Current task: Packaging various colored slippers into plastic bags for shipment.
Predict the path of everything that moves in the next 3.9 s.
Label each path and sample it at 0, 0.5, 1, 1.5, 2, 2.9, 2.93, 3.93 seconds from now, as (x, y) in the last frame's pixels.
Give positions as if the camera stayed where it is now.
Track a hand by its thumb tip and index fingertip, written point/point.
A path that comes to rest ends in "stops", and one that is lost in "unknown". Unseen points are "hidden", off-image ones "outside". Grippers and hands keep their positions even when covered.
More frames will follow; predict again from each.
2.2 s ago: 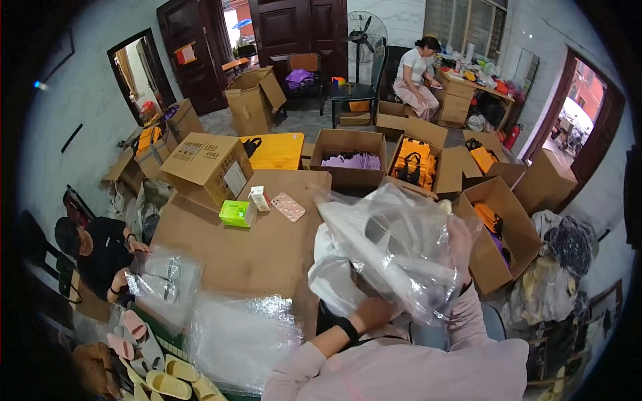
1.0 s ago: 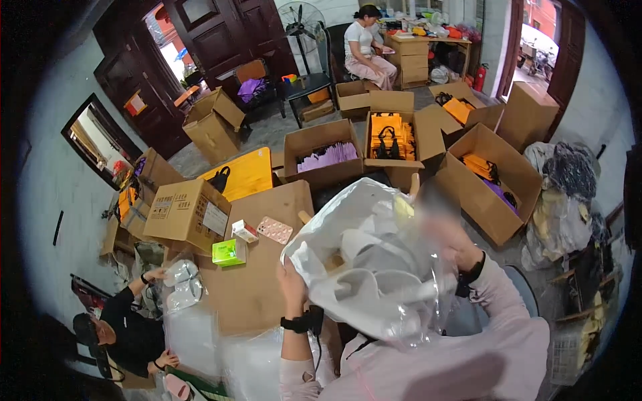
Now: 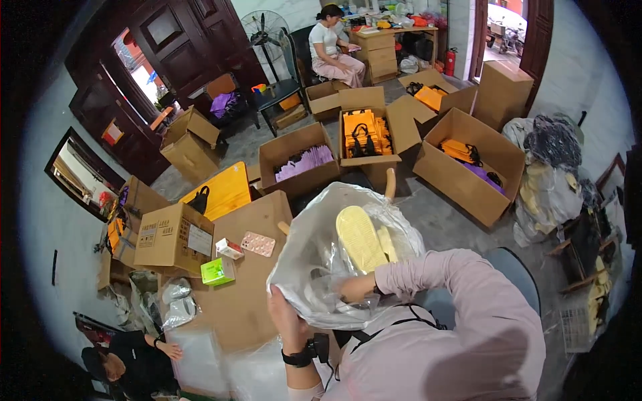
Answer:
grey slippers in clear plastic bag: (329, 283) (323, 298) (323, 298) (323, 298) (324, 287) (321, 298) (321, 298) hidden
large white woven sack: (346, 256) (343, 264) (342, 262) (342, 259) (340, 257) (352, 273) (353, 273) (312, 298)
yellow slippers in clear plastic bag: (363, 241) (363, 241) (363, 241) (371, 261) (374, 244) (374, 244) (374, 244) hidden
left hand: (273, 286)/(285, 277) (285, 308)/(280, 300) (258, 304)/(271, 297) (266, 301)/(282, 291) (264, 304)/(280, 295) (277, 317)/(272, 301) (279, 320)/(271, 304) (343, 390)/(329, 388)
right hand: (346, 299)/(342, 294) (404, 249)/(411, 243) (432, 182)/(422, 189) (365, 246)/(361, 219) (360, 293)/(340, 290) (395, 286)/(389, 280) (383, 305)/(377, 299) (294, 352)/(273, 333)

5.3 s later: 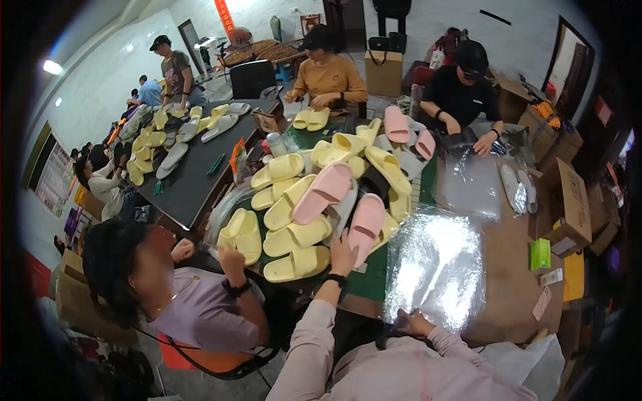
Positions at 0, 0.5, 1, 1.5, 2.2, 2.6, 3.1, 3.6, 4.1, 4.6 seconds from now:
pair of pink slippers: (344, 211) (343, 209) (338, 204) (331, 201) (416, 287) (447, 282) (455, 285) (450, 280) (441, 279) (469, 280)
left hand: (357, 247)/(346, 229) (363, 228)/(357, 211) (355, 215)/(354, 204) (351, 208)/(346, 192) (422, 272)/(411, 260) (444, 287)/(437, 269) (416, 316)/(418, 301) (406, 326)/(413, 317) (406, 325)/(407, 315) (408, 331)/(415, 316)
right hand: (399, 331)/(401, 309) (402, 333)/(404, 310) (405, 333)/(407, 311) (406, 332)/(408, 310) (431, 307)/(428, 295) (470, 292)/(459, 287) (441, 304)/(440, 306) (435, 283)/(433, 277) (431, 280)/(433, 274) (462, 284)/(463, 277)

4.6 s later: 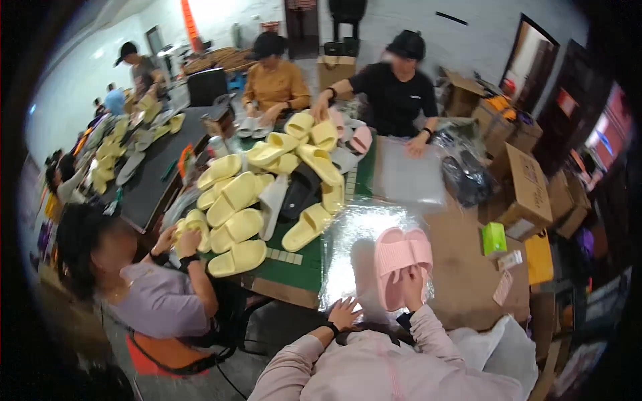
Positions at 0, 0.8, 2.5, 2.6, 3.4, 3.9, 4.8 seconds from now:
pair of pink slippers: (403, 265) (390, 301) (397, 263) (402, 265) (461, 268) stops
clear plastic bag: (373, 256) (382, 256) (390, 261) (396, 262) (458, 273) stops
pair of yellow slippers: (238, 244) (238, 244) (238, 244) (238, 244) (238, 244) (239, 249) (364, 258)
left hand: (357, 324)/(362, 309) (363, 279)/(363, 280) (395, 326)/(406, 325) (396, 328)/(408, 327) (262, 253)/(243, 250) (248, 240)/(242, 237) (352, 251)/(361, 250)
right hand: (405, 272)/(406, 266) (407, 313)/(402, 305) (390, 270)/(394, 265) (392, 267)/(396, 263) (397, 297)/(402, 288) (362, 316)/(364, 307) (375, 277)/(384, 266)

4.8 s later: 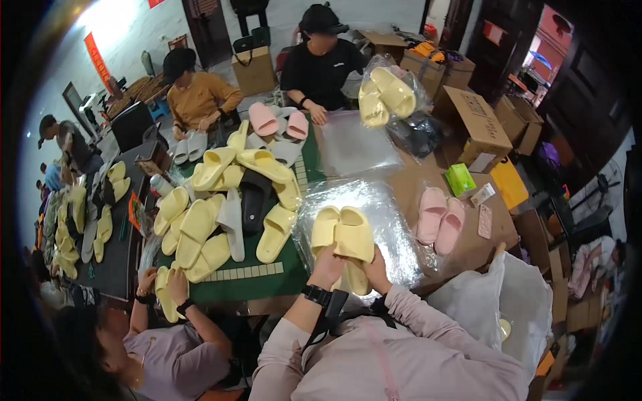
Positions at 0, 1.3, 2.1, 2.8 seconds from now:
pair of yellow slippers: (342, 244) (378, 213) (371, 249) (361, 296)
clear plastic bag: (361, 236) (361, 236) (361, 236) (345, 238)
left hand: (327, 241)/(335, 236) (353, 294)/(358, 281) (345, 303)/(343, 282) (324, 271)/(325, 273)
right hand: (359, 257)/(364, 244) (367, 241)/(369, 236) (373, 265)/(371, 250) (383, 288)/(374, 286)

